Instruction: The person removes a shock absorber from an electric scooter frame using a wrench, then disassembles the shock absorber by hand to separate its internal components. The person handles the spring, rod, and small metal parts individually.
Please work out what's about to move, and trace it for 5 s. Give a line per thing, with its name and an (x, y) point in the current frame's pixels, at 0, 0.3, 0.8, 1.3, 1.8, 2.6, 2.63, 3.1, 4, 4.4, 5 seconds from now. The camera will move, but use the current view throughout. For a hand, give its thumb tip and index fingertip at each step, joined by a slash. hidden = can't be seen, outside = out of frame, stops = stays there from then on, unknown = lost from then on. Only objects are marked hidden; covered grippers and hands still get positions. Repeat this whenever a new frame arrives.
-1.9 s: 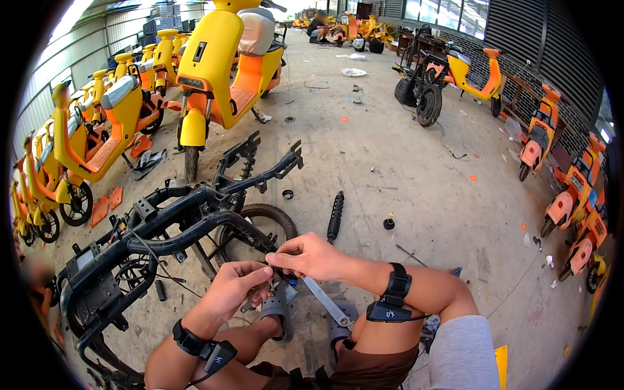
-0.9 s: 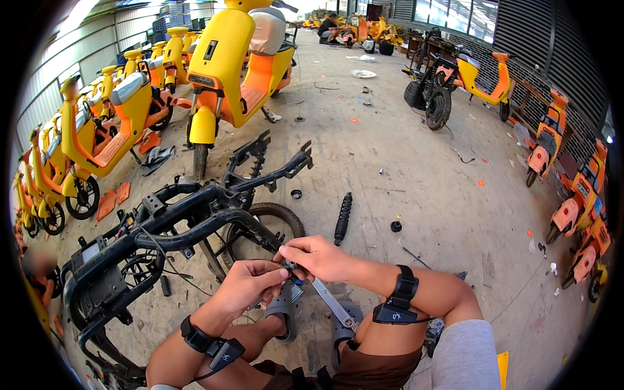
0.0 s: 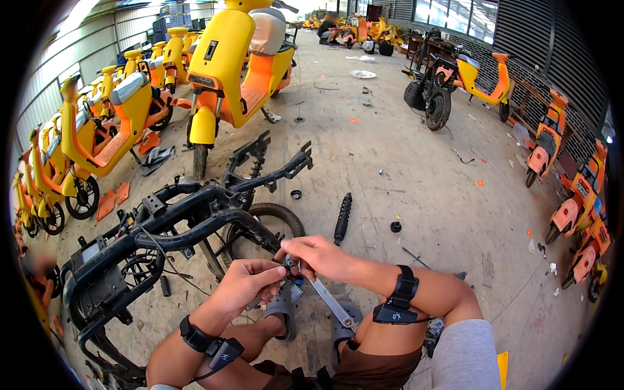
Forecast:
left hand: (281, 269)/(285, 275) (280, 268)/(285, 275) (281, 268)/(288, 276) (276, 259)/(281, 278) (275, 260)/(277, 280) (269, 256)/(276, 280) (270, 256)/(275, 280) (269, 256)/(275, 280) (270, 256)/(275, 280) (270, 256)/(278, 279) (275, 259)/(285, 275)
right hand: (284, 250)/(279, 259) (284, 249)/(279, 258) (284, 252)/(275, 257) (281, 254)/(280, 265) (280, 256)/(288, 272) (281, 257)/(273, 259) (281, 258)/(274, 259) (282, 258)/(274, 258) (280, 257)/(275, 259) (289, 253)/(279, 247) (286, 255)/(278, 247)

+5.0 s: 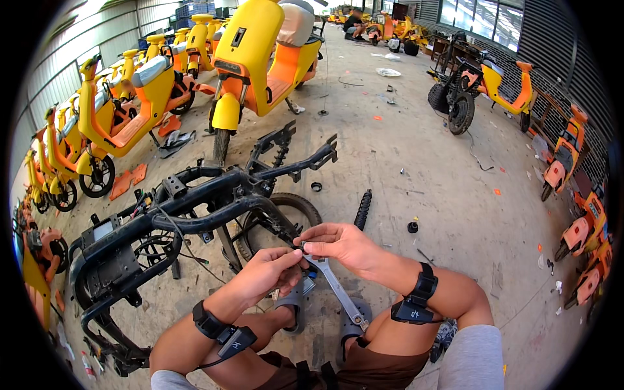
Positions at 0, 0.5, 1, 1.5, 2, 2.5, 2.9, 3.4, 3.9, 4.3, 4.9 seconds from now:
metal shock absorber rod: (297, 255) (296, 255) (296, 255) (297, 254) (297, 248) (294, 254) (294, 253) (293, 254) (291, 269) (290, 264) (290, 262)
right hand: (309, 246)/(301, 238) (310, 248)/(300, 238) (312, 249)/(302, 236) (311, 247)/(304, 237) (309, 241)/(304, 233) (307, 245)/(304, 237) (306, 248)/(305, 241) (306, 249)/(305, 242) (303, 245)/(304, 241) (299, 244)/(299, 246) (300, 249)/(295, 249)

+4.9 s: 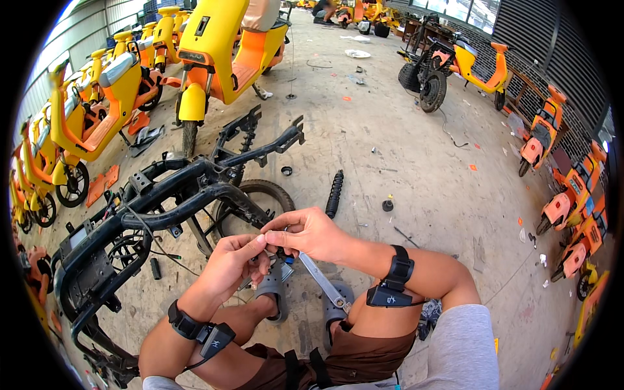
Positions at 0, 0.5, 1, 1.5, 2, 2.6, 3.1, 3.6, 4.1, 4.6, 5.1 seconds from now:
left hand: (260, 235)/(272, 252) (257, 230)/(271, 250) (262, 232)/(271, 247) (258, 229)/(266, 241) (265, 235)/(268, 240) (266, 237)/(271, 241) (264, 236)/(271, 244) (264, 235)/(267, 247) (269, 239)/(274, 257) (267, 236)/(273, 258) (267, 238)/(270, 263)
right hand: (268, 235)/(264, 236) (270, 226)/(265, 226) (272, 230)/(266, 228) (275, 230)/(267, 226) (276, 226)/(269, 224) (277, 226)/(267, 229) (276, 226)/(266, 231) (275, 231)/(266, 235) (276, 234)/(265, 237) stops

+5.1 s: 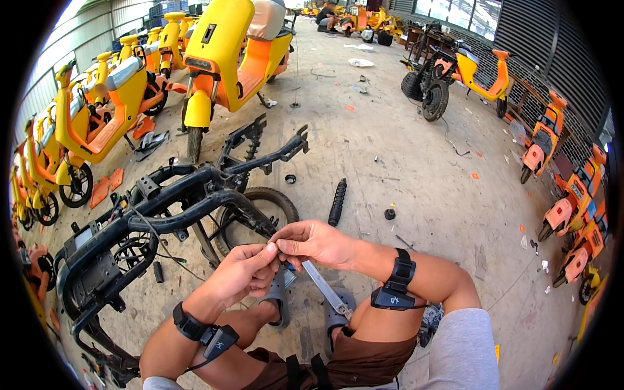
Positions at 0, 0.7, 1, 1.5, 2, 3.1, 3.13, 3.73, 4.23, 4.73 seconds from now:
metal shock absorber rod: (271, 252) (270, 250) (270, 249) (266, 247) (268, 248) (267, 250) (268, 251) (271, 256) (265, 262) (261, 260)
left hand: (271, 243)/(274, 267) (267, 238)/(271, 268) (269, 239)/(274, 254) (264, 235)/(263, 251) (265, 236)/(265, 254) (268, 235)/(273, 257) (269, 235)/(275, 258) (274, 241)/(278, 258) (281, 253)/(277, 253) (277, 255)/(271, 251)
right hand: (280, 244)/(269, 246) (277, 240)/(267, 243) (278, 239)/(269, 243) (275, 238)/(266, 241) (274, 250)/(268, 243) (274, 245)/(274, 244) (274, 243)/(276, 246) (279, 233)/(284, 256) (277, 238)/(285, 258) (276, 247)/(278, 250)

